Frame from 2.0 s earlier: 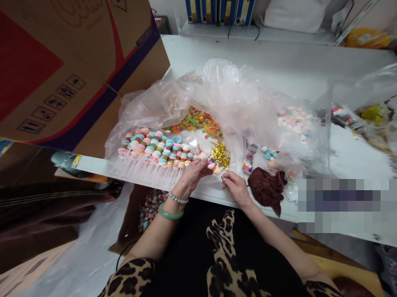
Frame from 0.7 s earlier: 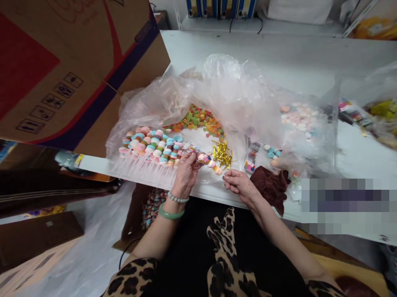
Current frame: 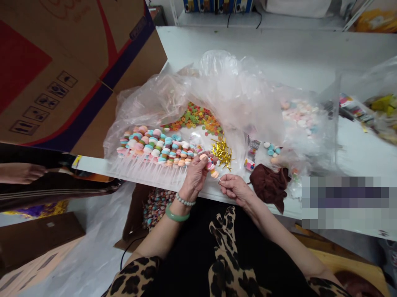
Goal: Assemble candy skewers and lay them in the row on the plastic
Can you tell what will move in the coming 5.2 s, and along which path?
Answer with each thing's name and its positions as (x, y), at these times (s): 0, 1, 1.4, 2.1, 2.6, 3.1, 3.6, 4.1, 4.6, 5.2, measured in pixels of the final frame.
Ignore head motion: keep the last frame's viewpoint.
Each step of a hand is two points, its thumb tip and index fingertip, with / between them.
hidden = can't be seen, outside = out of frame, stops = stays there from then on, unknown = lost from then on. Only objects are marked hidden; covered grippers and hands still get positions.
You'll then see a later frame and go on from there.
pastel marshmallow candy skewer: (205, 163) (207, 160) (207, 160) (209, 158) (206, 160) (210, 162) stops
clear printed candy wrapper: (200, 155) (199, 151) (202, 153) (203, 154) (198, 156) (204, 158) (212, 156) (209, 155) (211, 156) (209, 159)
left hand: (208, 156)/(208, 153) (209, 158)/(208, 157) (214, 161)/(212, 162) (209, 154)/(212, 155) (196, 147)/(195, 148) (199, 148)/(203, 150) (218, 155)/(220, 156) (212, 154)/(213, 157) (219, 157)/(217, 159) (207, 149)/(207, 152)
right hand: (220, 183)/(222, 183) (222, 178)/(224, 180) (217, 176)/(219, 179) (224, 174)/(224, 177) (224, 176)/(222, 177) (223, 175)/(224, 177) (221, 172)/(222, 172) (225, 170)/(224, 173) (225, 168)/(227, 174) (222, 172)/(226, 174)

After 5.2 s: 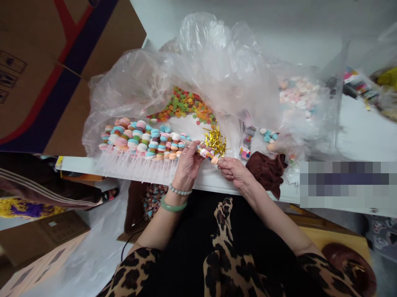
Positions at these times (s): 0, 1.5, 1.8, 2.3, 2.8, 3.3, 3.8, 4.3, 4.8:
pastel marshmallow candy skewer: (205, 153) (207, 152) (209, 151) (202, 158) (194, 160) (206, 161) (225, 161) (185, 152) (183, 150)
clear printed candy wrapper: (201, 150) (204, 149) (207, 149) (200, 156) (191, 158) (204, 160) (226, 159) (186, 149) (184, 147)
left hand: (198, 139)/(199, 143) (223, 162)/(219, 159) (216, 156)/(219, 161) (215, 163)/(223, 158) (202, 157)/(209, 159) (221, 170)/(222, 169) (223, 179)/(222, 188) (182, 164)/(181, 173) (185, 160)/(186, 168)
right hand: (216, 164)/(220, 165) (223, 166)/(218, 156) (220, 172)/(214, 164) (215, 166)/(217, 168) (211, 176)/(206, 169) (214, 169)/(216, 178) (215, 169)/(217, 166) (221, 129)/(220, 131) (220, 134)/(219, 134)

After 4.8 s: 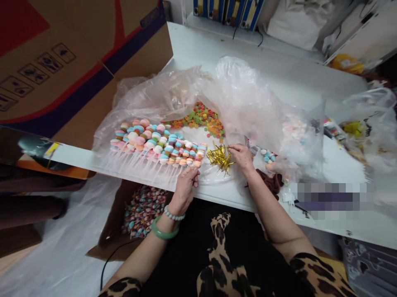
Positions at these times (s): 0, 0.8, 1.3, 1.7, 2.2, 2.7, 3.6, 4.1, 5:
pastel marshmallow candy skewer: (198, 158) (219, 156) (214, 158) (229, 177) (217, 192) (203, 207) hidden hidden hidden
clear printed candy wrapper: (200, 155) (220, 153) (215, 156) (233, 176) (218, 192) (202, 210) hidden hidden hidden
gold twist tie: (226, 148) (213, 159) (210, 167) (215, 182) (214, 185) (213, 189) hidden hidden hidden
clear printed candy wrapper: hidden hidden hidden hidden hidden hidden (254, 159) (264, 160) (156, 179)
left hand: (199, 167)/(198, 175) (217, 168)/(212, 178) (213, 168)/(208, 179) (217, 184)/(213, 191) (211, 185)/(211, 191) (211, 197)/(210, 211) (204, 199)/(204, 194) (237, 188)/(238, 190) (163, 173)/(163, 177)
right hand: (229, 149)/(227, 149) (216, 167)/(213, 172) (214, 172)/(210, 174) (215, 189)/(210, 181) (216, 184)/(213, 191) (213, 194)/(217, 198) (254, 167)/(259, 158) (274, 165)/(273, 162) (186, 172)/(189, 179)

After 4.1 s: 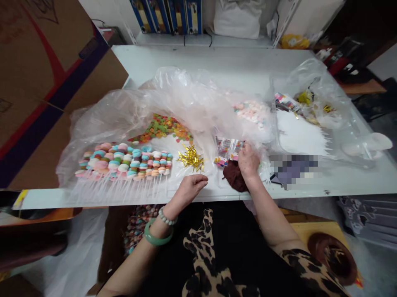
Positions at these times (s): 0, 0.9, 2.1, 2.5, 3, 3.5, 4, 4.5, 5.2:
pastel marshmallow candy skewer: (167, 163) (167, 163) (181, 156) (183, 154) (178, 153) (182, 149) (191, 162) (186, 165) (181, 169)
clear printed candy wrapper: (231, 148) (120, 197) (173, 171) (171, 164) (163, 166) (168, 164) (162, 160) (157, 157) (157, 161)
left hand: (207, 182)/(209, 184) (126, 190)/(128, 193) (176, 165)/(178, 168) (177, 160)/(176, 165) (160, 157)/(164, 160) (173, 160)/(171, 165) (165, 154)/(167, 158) (162, 155)/(162, 158) (161, 159)/(166, 161)
right hand: (241, 151)/(240, 148) (158, 182)/(163, 187) (187, 175)/(190, 178) (187, 173)/(191, 176) (180, 169)/(183, 173) (185, 164)/(188, 167) (203, 176)/(204, 181) (202, 177)/(201, 181) (192, 184)/(195, 184)

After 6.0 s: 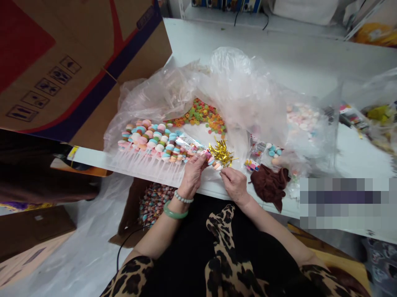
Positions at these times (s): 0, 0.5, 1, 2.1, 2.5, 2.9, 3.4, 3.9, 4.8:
clear printed candy wrapper: (194, 148) (195, 151) (198, 153) (205, 151) (206, 152) (204, 153) (201, 155) (206, 154) (201, 150)
left hand: (207, 154)/(208, 155) (207, 156)/(206, 160) (204, 155)/(204, 160) (211, 154)/(211, 151) (219, 162)/(215, 157) (205, 149)/(203, 148) (195, 145)/(198, 147) (212, 154)/(212, 155) (220, 175)/(219, 166)
right hand: (223, 173)/(220, 177) (220, 173)/(220, 176) (221, 175)/(222, 174) (217, 171)/(219, 174) (220, 170)/(222, 174) (219, 168)/(222, 174) (218, 167)/(219, 173) (219, 166)/(220, 174) (219, 176)/(216, 168)

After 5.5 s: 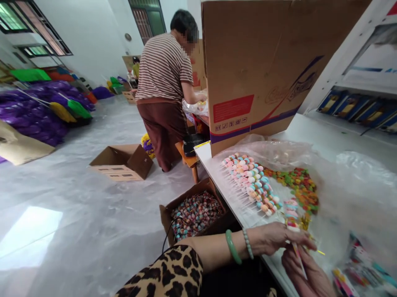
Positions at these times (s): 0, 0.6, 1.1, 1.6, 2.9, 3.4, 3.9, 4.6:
pastel marshmallow candy skewer: (292, 216) (283, 232) (285, 233) (275, 226) hidden (260, 228) (292, 262) outside
clear printed candy wrapper: (291, 212) (283, 229) (285, 229) (278, 225) hidden (262, 227) (295, 261) outside
gold twist tie: hidden hidden hidden (320, 248) hidden hidden (275, 263) outside
right hand: (297, 245)/(297, 252) (294, 259)/(287, 254) (295, 263)/(295, 262) (321, 258)/(315, 249) unknown

